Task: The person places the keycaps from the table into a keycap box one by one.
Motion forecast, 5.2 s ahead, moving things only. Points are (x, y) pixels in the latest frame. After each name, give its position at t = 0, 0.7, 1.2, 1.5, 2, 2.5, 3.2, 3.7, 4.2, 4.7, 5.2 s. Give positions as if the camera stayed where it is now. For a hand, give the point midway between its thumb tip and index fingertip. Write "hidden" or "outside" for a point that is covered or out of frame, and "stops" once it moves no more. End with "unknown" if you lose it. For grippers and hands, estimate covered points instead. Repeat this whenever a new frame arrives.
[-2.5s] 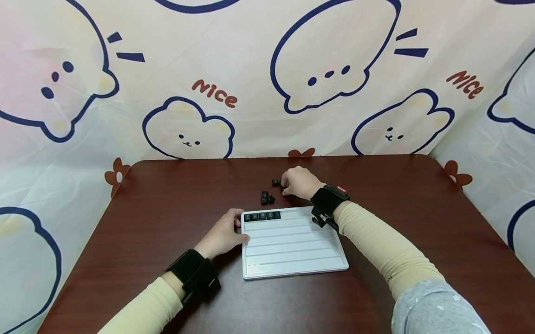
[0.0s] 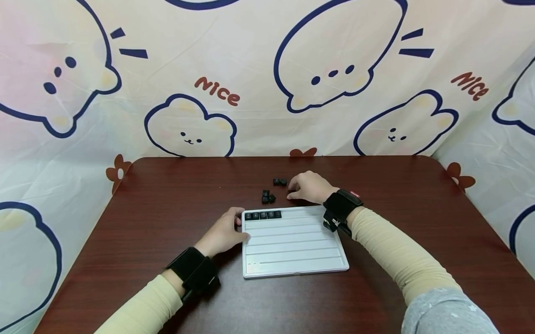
black keycap: (290, 193) (291, 194) (292, 196) (293, 196) (294, 198) (294, 205) (287, 213) stops
right hand: (297, 195) (298, 194) (300, 197) (302, 197) (302, 201) (303, 208) (296, 216) stops

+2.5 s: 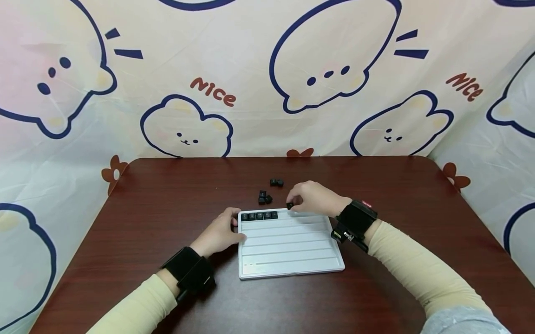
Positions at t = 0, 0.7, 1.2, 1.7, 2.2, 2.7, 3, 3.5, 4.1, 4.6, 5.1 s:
black keycap: (290, 205) (284, 213) stops
right hand: (299, 209) (292, 216) (291, 217) (291, 219) (290, 220) (291, 219) (292, 219) (295, 212) (296, 194) (289, 186) (286, 183)

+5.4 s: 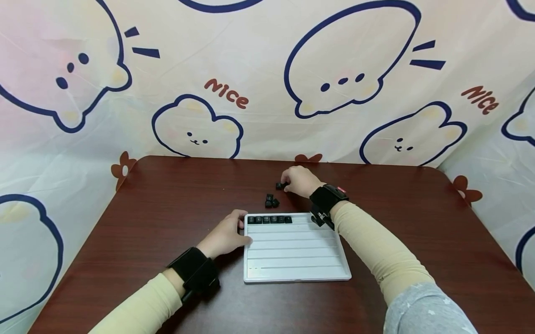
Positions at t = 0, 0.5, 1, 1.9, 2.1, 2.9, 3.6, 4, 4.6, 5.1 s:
black keycap: (285, 186) (285, 186) (288, 187) (296, 198) (298, 203) (299, 216) (297, 219) stops
right hand: (292, 187) (291, 188) (293, 189) (302, 201) (305, 207) (305, 220) stops

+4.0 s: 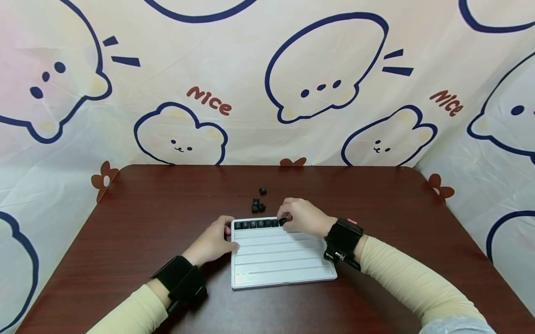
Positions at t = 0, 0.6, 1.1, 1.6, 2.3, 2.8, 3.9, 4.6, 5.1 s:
right hand: (289, 226) (292, 223) (291, 223) (291, 224) (292, 224) (292, 223) (289, 200) (271, 189) (274, 190)

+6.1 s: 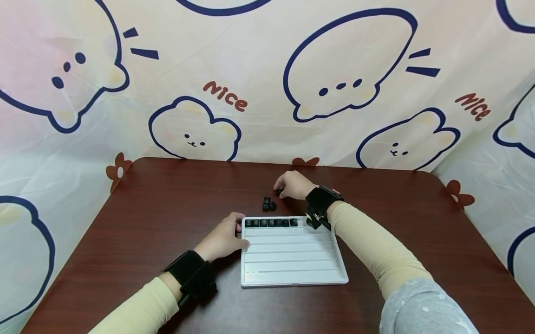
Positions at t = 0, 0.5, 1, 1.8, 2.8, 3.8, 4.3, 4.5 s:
black keycap: (278, 192) (288, 198) (291, 205) (300, 214) (302, 221) stops
right hand: (286, 194) (296, 197) (299, 207) (308, 216) (310, 223) (309, 223) (308, 223) (304, 223)

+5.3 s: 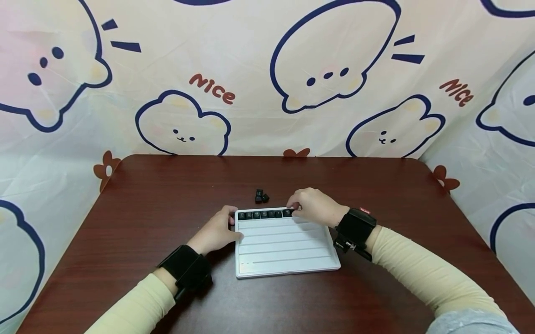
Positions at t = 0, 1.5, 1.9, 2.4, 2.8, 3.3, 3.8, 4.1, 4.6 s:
black keycap: (266, 198) (265, 198) (264, 198) (266, 198) (268, 198) (269, 196) (271, 197) (275, 196) (282, 197)
right hand: (300, 212) (274, 200) (273, 200) (276, 200) (276, 201) (277, 196) (278, 199) (282, 199) (289, 200)

